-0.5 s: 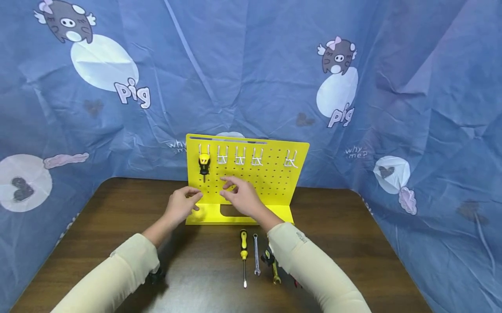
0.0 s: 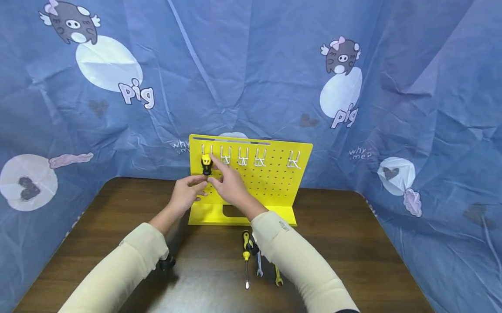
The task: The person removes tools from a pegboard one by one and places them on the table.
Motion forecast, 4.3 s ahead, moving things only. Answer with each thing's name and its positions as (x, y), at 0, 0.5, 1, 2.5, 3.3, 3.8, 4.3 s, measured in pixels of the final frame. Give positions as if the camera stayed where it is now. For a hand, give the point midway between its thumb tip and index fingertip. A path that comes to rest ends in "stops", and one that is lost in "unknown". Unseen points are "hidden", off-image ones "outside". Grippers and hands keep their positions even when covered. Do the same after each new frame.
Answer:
stubby black and yellow screwdriver: (206, 166) (206, 167) (205, 169) (214, 188) (230, 227) (231, 240) (232, 244)
left hand: (207, 178) (208, 178) (210, 181) (217, 204) (230, 238) (232, 250) (232, 252)
right hand: (209, 165) (207, 163) (205, 162) (213, 181) (227, 216) (231, 229) (231, 231)

